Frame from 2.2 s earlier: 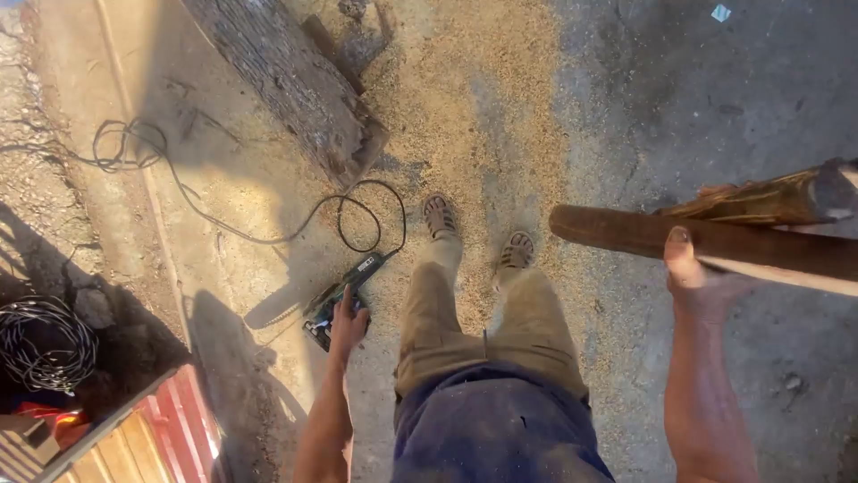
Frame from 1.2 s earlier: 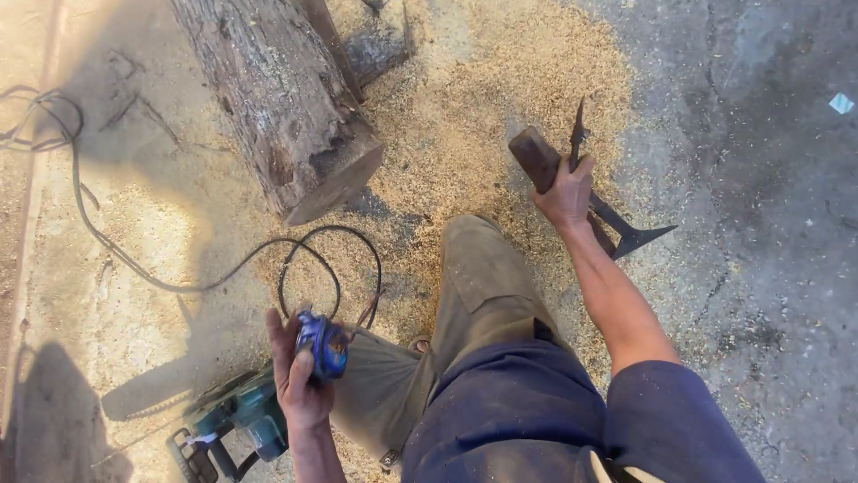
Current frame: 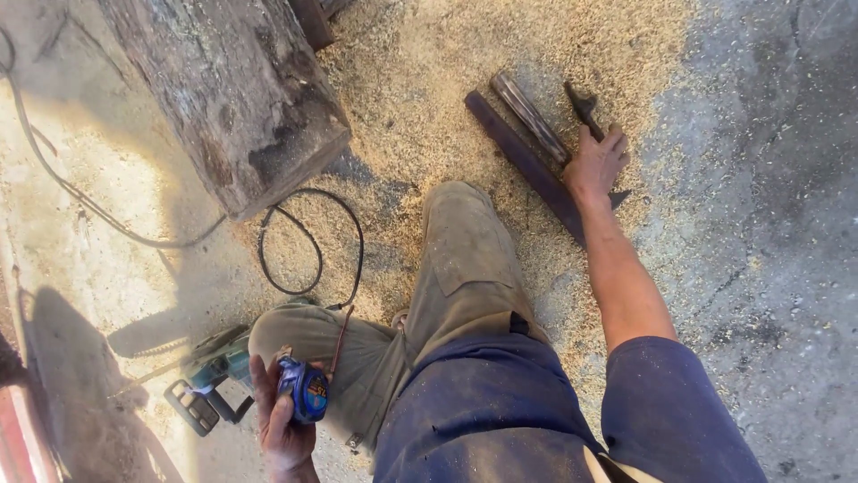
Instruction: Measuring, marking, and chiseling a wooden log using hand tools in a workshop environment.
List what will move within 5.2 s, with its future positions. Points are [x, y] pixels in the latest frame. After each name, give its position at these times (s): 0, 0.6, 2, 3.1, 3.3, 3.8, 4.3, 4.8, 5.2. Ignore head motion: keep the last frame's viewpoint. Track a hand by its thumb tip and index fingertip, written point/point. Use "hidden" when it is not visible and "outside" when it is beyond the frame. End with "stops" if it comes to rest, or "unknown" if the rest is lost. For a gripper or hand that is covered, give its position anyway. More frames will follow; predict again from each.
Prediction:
blue tape measure: [304, 390] [299, 297] [252, 288] [248, 280] [250, 278] [253, 278] [258, 269] stops
bunch of hand tools (wooden club, wide chisel, black gauge): [550, 150] [512, 137] stops
left hand: [288, 403]/[261, 357] [318, 312]/[293, 255] [229, 263]/[234, 256] [227, 254]/[231, 246] [227, 251]/[230, 243] [225, 253]/[230, 242] [228, 242]/[233, 231] stops
right hand: [594, 165]/[579, 128] [340, 231]/[343, 228] [312, 176]/[314, 165] [302, 175]/[304, 164] [300, 179]/[308, 158] [380, 262]/[373, 248] [390, 249]/[382, 237] stops

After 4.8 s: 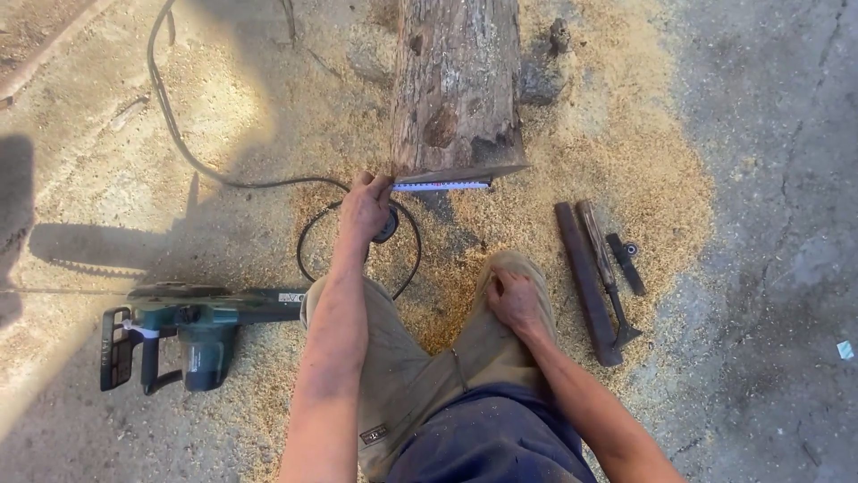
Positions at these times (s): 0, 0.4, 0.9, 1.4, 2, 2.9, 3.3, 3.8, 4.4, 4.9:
blue tape measure: [385, 223] [383, 221] [384, 219] [383, 220] [383, 220] [437, 191] [454, 169] [476, 177] [498, 185] [460, 246]
left hand: [389, 187]/[391, 183] [388, 186]/[390, 181] [388, 184]/[390, 179] [387, 185]/[389, 180] [387, 184]/[388, 180] [483, 175]/[472, 167] [500, 162]/[484, 160] unknown
right hand: [492, 283]/[489, 268] [491, 281]/[490, 266] [493, 281]/[492, 268] [492, 282]/[490, 269] [493, 282]/[491, 268] [491, 283]/[494, 269] [497, 284]/[499, 271] [496, 283]/[497, 273] [501, 282]/[502, 270] [514, 282]/[510, 268]

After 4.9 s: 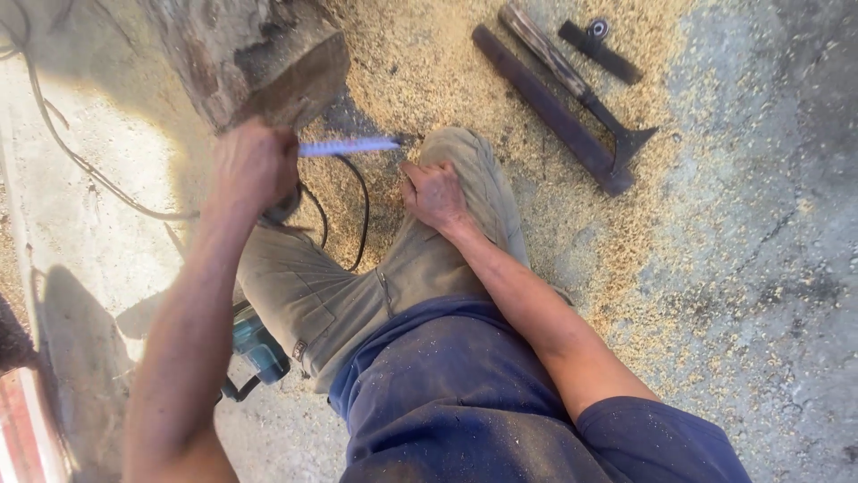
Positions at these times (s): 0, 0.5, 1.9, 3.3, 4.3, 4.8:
blue tape measure: [283, 203] [369, 249] [244, 200] [251, 186] stops
left hand: [293, 150]/[290, 150] [366, 214]/[369, 211] [232, 159]/[234, 161] [235, 142]/[238, 138] [230, 138]/[234, 134] [225, 137]/[231, 135]
right hand: [411, 181]/[400, 169] [452, 150]/[444, 139] [307, 70]/[307, 59] [287, 75]/[290, 66] [289, 65]/[292, 60] [291, 65]/[292, 58]

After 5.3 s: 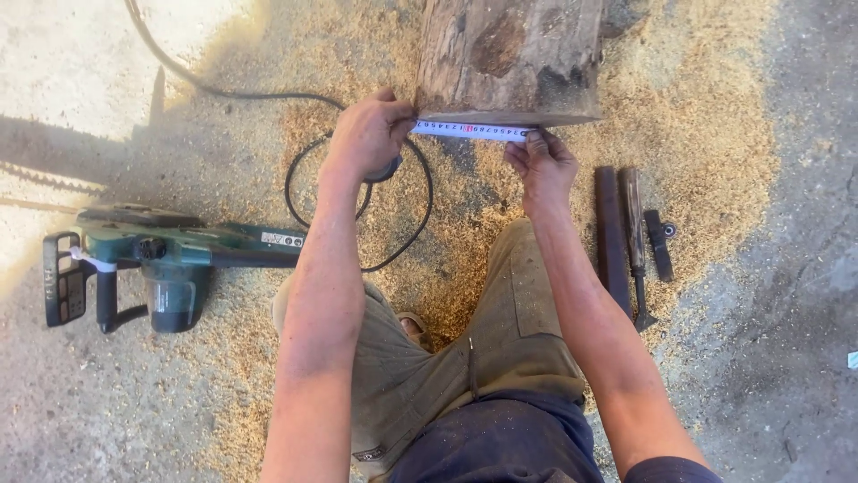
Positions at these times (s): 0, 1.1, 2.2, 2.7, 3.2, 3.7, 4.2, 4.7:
blue tape measure: [383, 166] [380, 173] [491, 317] [485, 306] [495, 310] [491, 313] [504, 321] [393, 236]
left hand: [410, 120]/[412, 120] [404, 133]/[406, 131] [530, 298]/[532, 292] [519, 281]/[521, 276] [532, 287]/[534, 284] [531, 288]/[533, 286] [539, 294]/[544, 294] [436, 214]/[442, 208]
right hand: [535, 134]/[534, 129] [523, 244]/[543, 210] [567, 447]/[563, 435] [557, 433]/[560, 417] [556, 477]/[553, 450] [565, 458]/[558, 431] [552, 438]/[559, 409] [547, 425]/[551, 419]

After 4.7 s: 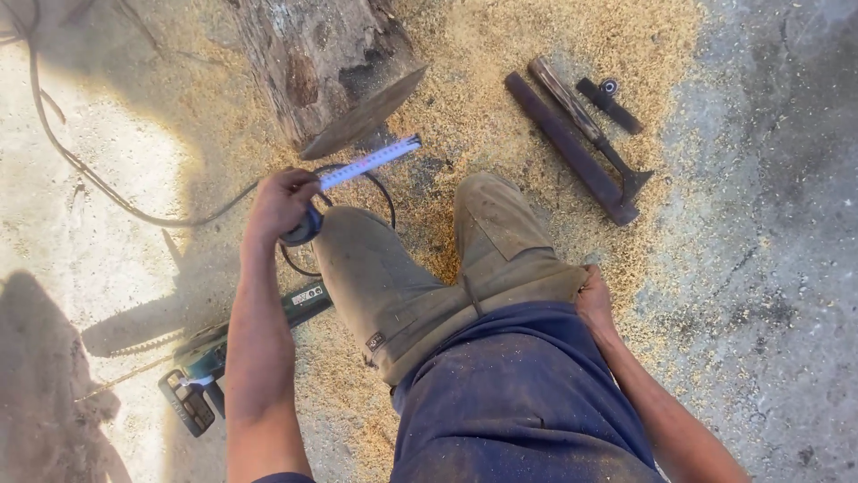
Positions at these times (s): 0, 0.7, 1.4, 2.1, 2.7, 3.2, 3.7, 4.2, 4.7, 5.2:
blue tape measure: [303, 224] [288, 203] [288, 201] [487, 256] [515, 253] [533, 248] [513, 308] [522, 265] [503, 284] [448, 305]
blue and white marker pen: hidden hidden hidden hidden hidden [407, 345] [485, 250] [544, 187] [520, 212] [489, 207]
blue marker cap: hidden hidden hidden hidden hidden [388, 377] [460, 294] [450, 336] hidden hidden
left hand: [321, 188]/[322, 181] [297, 163]/[297, 162] [295, 162]/[298, 160] [423, 265]/[401, 235] [438, 305]/[428, 304] [415, 356]/[408, 354] [480, 287]/[468, 284] [453, 355]/[468, 315] outside [462, 316]/[451, 266]
right hand: [561, 281]/[565, 274] [570, 281]/[567, 283] [556, 286]/[552, 281] [524, 191]/[500, 207] [525, 192]/[505, 210] [548, 186]/[526, 206] [513, 216]/[508, 264] [582, 163]/[560, 212] [551, 189]/[533, 240] [496, 207]/[449, 222]

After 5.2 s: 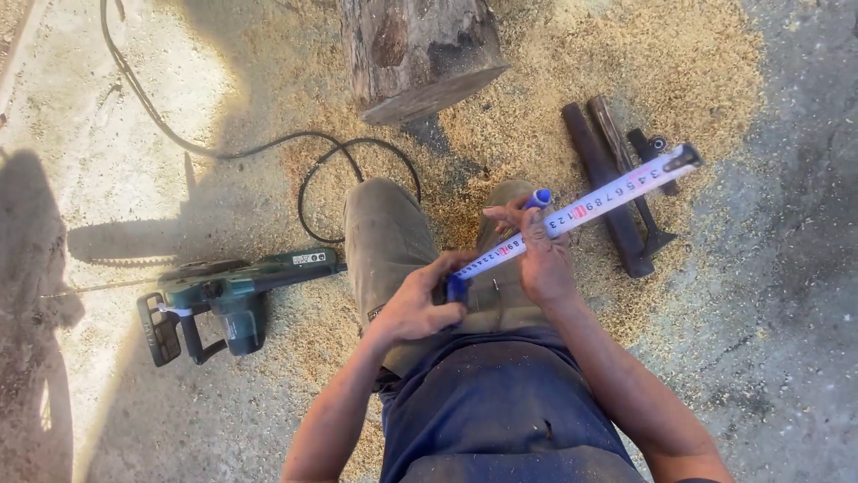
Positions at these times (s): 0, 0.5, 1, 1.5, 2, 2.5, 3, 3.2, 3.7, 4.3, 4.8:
blue tape measure: [456, 291] [293, 207] [291, 168] [290, 168] [292, 166] [291, 166] [291, 165] [293, 166] [293, 167] stops
blue and white marker pen: [528, 208] [560, 210] [558, 168] [499, 110] [490, 111] [488, 109] [489, 111] [491, 112] [477, 130] [411, 149] [393, 140]
left hand: [465, 307]/[469, 257] [327, 173]/[318, 182] [321, 138]/[313, 151] [314, 132]/[312, 138] [316, 131]/[314, 138] [317, 129]/[315, 137] [317, 130]/[316, 138] [318, 130]/[317, 137] [318, 135]/[314, 148] stops
right hand: [536, 209]/[484, 211] [537, 197]/[560, 162] [577, 153]/[550, 155] [485, 110]/[478, 93] [477, 108]/[471, 91] [475, 105]/[470, 91] [476, 108]/[472, 95] [477, 109]/[473, 95] [457, 126]/[458, 114] [402, 147]/[395, 136] [384, 136]/[376, 128]

